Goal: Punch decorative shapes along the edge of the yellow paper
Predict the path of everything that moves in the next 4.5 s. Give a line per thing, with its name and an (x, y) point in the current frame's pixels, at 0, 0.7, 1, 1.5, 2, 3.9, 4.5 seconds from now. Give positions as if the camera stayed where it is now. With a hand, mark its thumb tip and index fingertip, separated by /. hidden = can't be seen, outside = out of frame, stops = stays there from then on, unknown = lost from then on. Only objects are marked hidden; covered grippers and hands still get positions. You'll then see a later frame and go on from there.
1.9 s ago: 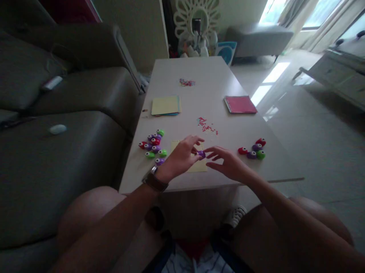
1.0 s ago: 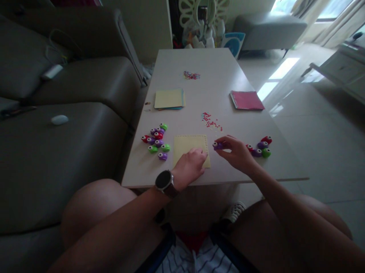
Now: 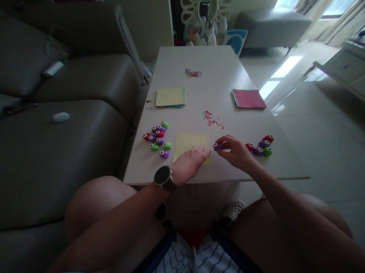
purple craft punch: (218, 146) (215, 150) (214, 151) (215, 152) (215, 152) (211, 155) (211, 154)
left hand: (199, 158)/(209, 158) (197, 158)/(209, 154) (197, 158)/(209, 154) (197, 159)/(209, 154) (197, 159)/(209, 153) (194, 166)/(211, 151) (195, 165)/(211, 155)
right hand: (216, 150)/(216, 147) (214, 154)/(211, 150) (213, 154)/(211, 150) (213, 156)/(213, 152) (214, 157)/(213, 152) (208, 152)/(209, 154) (210, 154)/(210, 154)

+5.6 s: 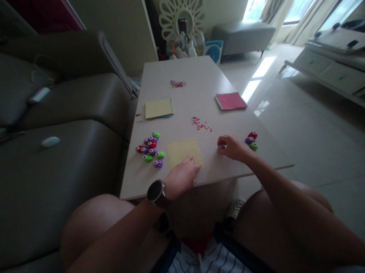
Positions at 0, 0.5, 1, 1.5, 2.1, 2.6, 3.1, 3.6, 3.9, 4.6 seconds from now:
purple craft punch: (221, 147) (219, 148) (222, 145) hidden hidden hidden hidden (230, 147) stops
green craft punch: (160, 155) (160, 155) (160, 155) (160, 155) hidden hidden hidden (186, 153) (198, 156) (204, 151)
left hand: (193, 176)/(199, 168) (194, 177)/(199, 168) (195, 175)/(199, 169) (195, 176)/(199, 170) (169, 154)/(176, 149) (164, 153)/(169, 153) (163, 158)/(171, 154) (191, 158)/(187, 150) (203, 161)/(197, 153) (191, 161)/(196, 160)
right hand: (221, 149)/(219, 148) (217, 150)/(207, 142) (223, 147)/(218, 147) (223, 149)/(219, 148) (218, 150)/(217, 150) (218, 150)/(216, 151) (214, 155)/(214, 155) (202, 162)/(199, 153) (199, 161)/(196, 160) (206, 152)/(204, 152)

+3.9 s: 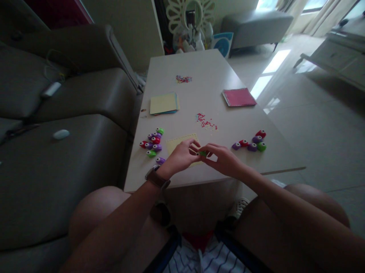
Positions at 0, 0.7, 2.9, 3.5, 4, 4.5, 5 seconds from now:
green craft punch: (202, 153) (209, 148) (208, 150) (205, 151) (205, 156) stops
left hand: (207, 158)/(201, 150) (195, 158)/(200, 158) unknown
right hand: (203, 159)/(200, 157) (210, 150)/(208, 150) (209, 153)/(205, 149) (206, 153)/(203, 149) (205, 153)/(206, 154) (205, 155)/(205, 156) (203, 155)/(203, 157)

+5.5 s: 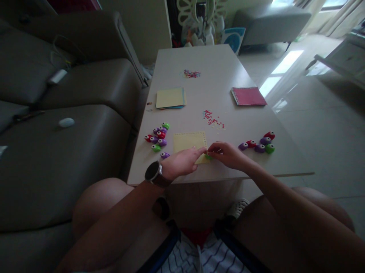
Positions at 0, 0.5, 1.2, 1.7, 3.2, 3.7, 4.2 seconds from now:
green craft punch: (209, 156) (208, 156) (208, 156) (206, 156) (226, 143) hidden hidden
left hand: (195, 165)/(206, 152) (195, 165)/(208, 149) (196, 162)/(207, 155) (197, 161)/(205, 158) (196, 170)/(201, 166) unknown
right hand: (208, 153)/(209, 155) (208, 152)/(208, 154) (208, 153)/(208, 154) (207, 153)/(209, 153) (228, 145)/(222, 144) (223, 152)/(217, 150) (221, 156)/(214, 151)

